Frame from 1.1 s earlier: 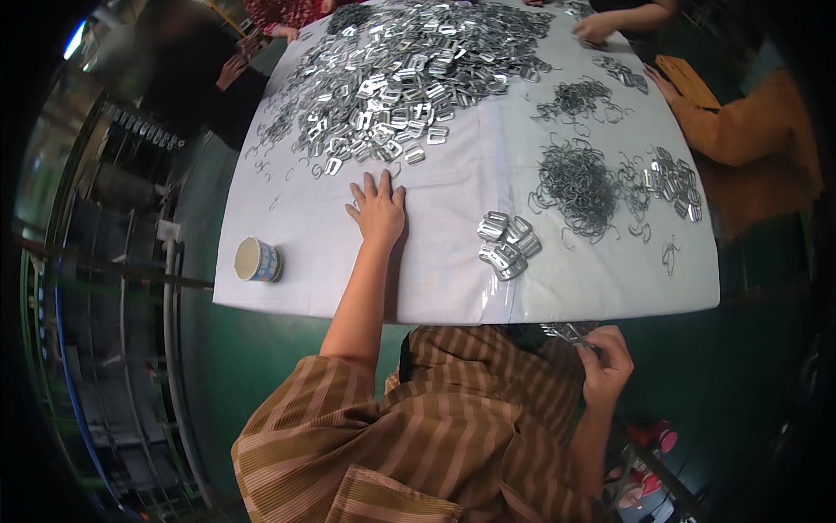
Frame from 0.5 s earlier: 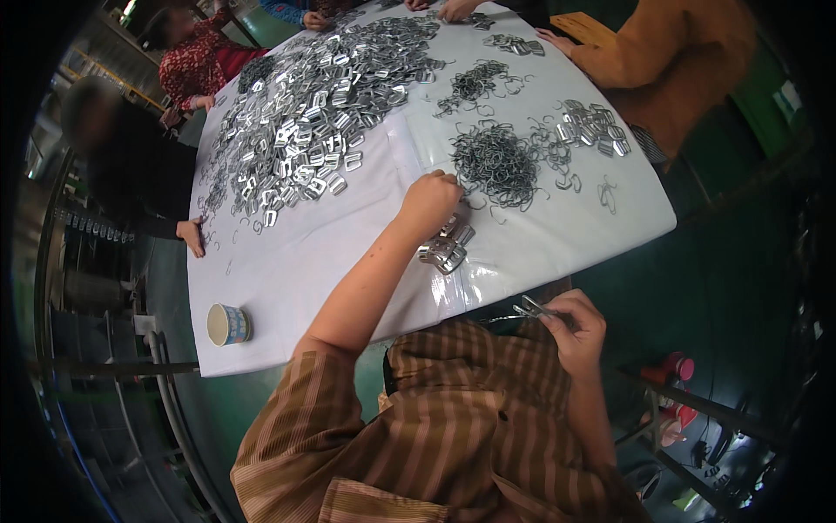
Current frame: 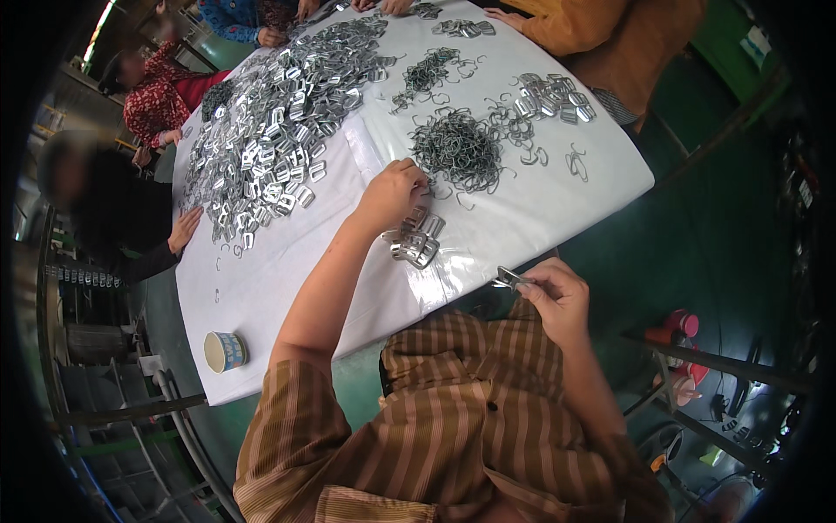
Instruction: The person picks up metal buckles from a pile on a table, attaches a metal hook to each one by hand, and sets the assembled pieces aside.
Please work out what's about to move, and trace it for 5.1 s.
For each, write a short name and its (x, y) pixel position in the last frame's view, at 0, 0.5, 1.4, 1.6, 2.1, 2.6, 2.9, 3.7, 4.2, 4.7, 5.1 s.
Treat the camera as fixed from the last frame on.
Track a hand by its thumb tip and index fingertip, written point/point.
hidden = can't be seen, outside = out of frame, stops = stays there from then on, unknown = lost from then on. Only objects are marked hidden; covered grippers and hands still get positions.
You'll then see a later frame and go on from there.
chain of linked metal buckles: (511, 280) (512, 276) (519, 268) (516, 275) (492, 305) (483, 290) (497, 285) (500, 276) (507, 279) (479, 309) (475, 299)
silver slotted buckle: (432, 225) (432, 225) (432, 225) (432, 225) (432, 225) (463, 233) (493, 261) (510, 261) (512, 274) (479, 309) (475, 297)
silver slotted buckle: (423, 254) (423, 254) (423, 254) (423, 254) (423, 254) (423, 254) (423, 254) (423, 254) (423, 254) (427, 248) (466, 243)
small curved wire hook: hidden hidden hidden hidden hidden hidden hidden (435, 183) (507, 263) hidden hidden
left hand: (419, 192)/(421, 191) (440, 205)/(439, 201) (511, 260)/(512, 252) (506, 276)/(507, 268) (483, 309)/(481, 302) (474, 296)/(471, 290) (489, 293)/(487, 284) (430, 188)/(431, 187) (499, 278)/(500, 272) (473, 315)/(474, 307) (470, 301)/(471, 298)
right hand: (523, 285)/(525, 279) (524, 280)/(527, 275) (527, 267)/(530, 262) (520, 281)/(525, 272) (474, 252)/(478, 241) (471, 234)/(475, 231) (503, 267)/(508, 263) (521, 268)/(523, 266) (516, 276)/(520, 273) (428, 260)/(437, 239) (470, 242)/(476, 237)

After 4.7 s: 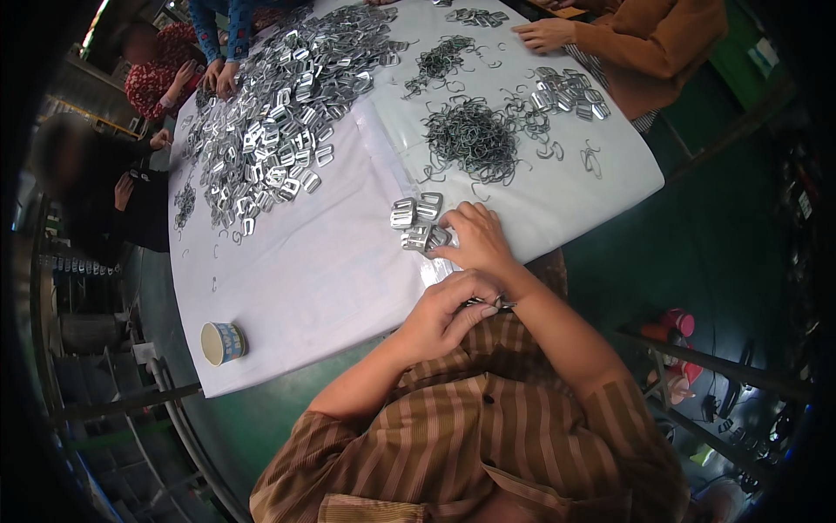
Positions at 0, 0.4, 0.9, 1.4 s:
chain of linked metal buckles: (496, 303) (492, 292) (500, 276) (502, 272)
silver slotted buckle: (496, 303) (492, 291) (501, 274) (505, 269)
silver slotted buckle: (439, 238) (485, 235) (500, 251) (514, 255)
left hand: (489, 309)/(491, 301) (487, 295)/(488, 291) (497, 282)/(495, 276) (432, 209)/(435, 199)
right hand: (438, 251)/(447, 229) (486, 233)/(491, 229) (511, 264)/(506, 239) (527, 266)/(530, 254)

